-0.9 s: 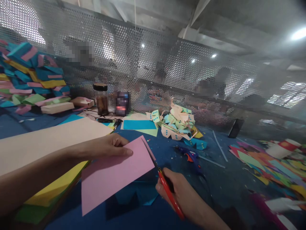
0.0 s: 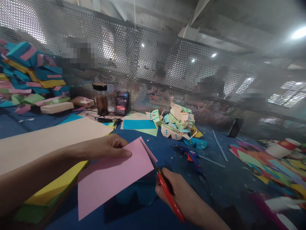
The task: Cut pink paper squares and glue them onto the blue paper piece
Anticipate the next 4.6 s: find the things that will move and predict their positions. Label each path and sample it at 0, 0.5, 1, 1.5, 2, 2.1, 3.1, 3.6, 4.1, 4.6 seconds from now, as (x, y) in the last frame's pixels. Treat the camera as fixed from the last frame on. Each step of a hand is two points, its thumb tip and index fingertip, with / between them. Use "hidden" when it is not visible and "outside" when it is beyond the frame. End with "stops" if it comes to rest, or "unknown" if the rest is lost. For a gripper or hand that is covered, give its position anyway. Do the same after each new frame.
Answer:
pink paper sheet: (114, 175) (114, 179) (114, 181) (115, 181) (116, 181) (116, 181) (115, 167) (112, 159) (114, 157) (112, 156)
left hand: (133, 156)/(124, 166) (134, 160)/(124, 168) (132, 163)/(124, 169) (133, 164)/(125, 169) (133, 164)/(126, 170) (132, 165)/(125, 170) (129, 153)/(123, 157) (129, 141)/(122, 148) stops
right hand: (158, 189)/(162, 191) (156, 192)/(161, 192) (156, 192)/(161, 192) (156, 191)/(162, 192) (157, 186)/(162, 192) (157, 187)/(162, 192) (158, 183)/(161, 186) (160, 189)/(165, 188) (159, 189)/(163, 189) (159, 187)/(163, 190)

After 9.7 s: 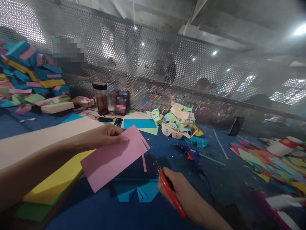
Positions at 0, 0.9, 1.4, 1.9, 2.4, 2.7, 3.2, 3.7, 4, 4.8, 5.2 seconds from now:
pink paper sheet: (114, 157) (114, 158) (114, 158) (114, 158) (115, 162) (116, 164) (116, 168) stops

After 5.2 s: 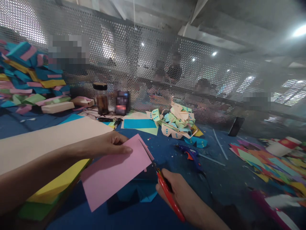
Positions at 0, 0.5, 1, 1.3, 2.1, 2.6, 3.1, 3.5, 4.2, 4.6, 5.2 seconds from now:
red and yellow scissors: (161, 177) (161, 177) (161, 177) (160, 178) (158, 178) (158, 179) (158, 179) (159, 179) (164, 167) (165, 165) (168, 163)
pink paper sheet: (116, 170) (116, 170) (116, 170) (116, 170) (115, 176) (113, 180) (113, 181) (114, 180) (94, 142) (91, 142) (88, 142)
left hand: (131, 153)/(127, 160) (131, 153)/(126, 159) (132, 153)/(128, 159) (132, 153)/(127, 159) (133, 157)/(124, 164) (133, 161)/(125, 168) (133, 160)/(127, 168) (134, 159)/(127, 168) (111, 125)/(109, 129) unknown
right hand: (159, 191)/(163, 192) (159, 189)/(164, 192) (159, 189)/(165, 192) (158, 189)/(164, 193) (157, 189)/(163, 194) (156, 189)/(162, 193) (158, 192)/(162, 195) (158, 192)/(163, 195) (158, 178)/(169, 182) (163, 172)/(168, 176) (165, 169)/(168, 171)

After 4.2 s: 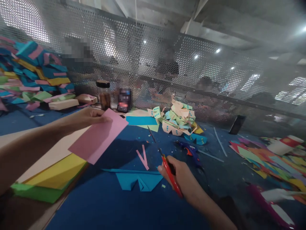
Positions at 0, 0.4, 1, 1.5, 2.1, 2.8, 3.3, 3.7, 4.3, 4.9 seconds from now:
pink paper sheet: (99, 136) (95, 136) (92, 136) stops
right hand: (158, 170)/(168, 174) (162, 164)/(167, 169) (164, 162)/(167, 164) (163, 163)/(166, 165) stops

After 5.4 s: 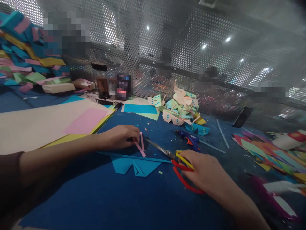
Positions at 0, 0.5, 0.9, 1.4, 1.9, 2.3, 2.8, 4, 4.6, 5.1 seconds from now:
red and yellow scissors: (173, 157) (174, 166) (175, 165) (174, 164) (171, 163) (170, 161) (168, 159) (164, 138) (160, 143) (160, 143)
narrow pink paper strip: (140, 149) (140, 149) (140, 149) (140, 149) (140, 148) (139, 146) (141, 145) (134, 156) (136, 162) (133, 148)
left hand: (135, 141)/(137, 145) (136, 141)/(138, 145) (136, 142)/(137, 145) (136, 142)/(138, 145) (136, 146)/(141, 147) (139, 148)/(141, 147) (140, 146)/(143, 149) (142, 158)/(140, 160) (150, 157)/(146, 161) (143, 145)/(139, 148)
right hand: (183, 164)/(180, 164) (192, 174)/(189, 177) (195, 174)/(191, 177) (193, 173)/(191, 177) (187, 170)/(180, 169) (185, 169)/(176, 165) (182, 167)/(175, 164) (153, 144)/(152, 147) (147, 152)/(150, 156) (152, 155)/(153, 154)

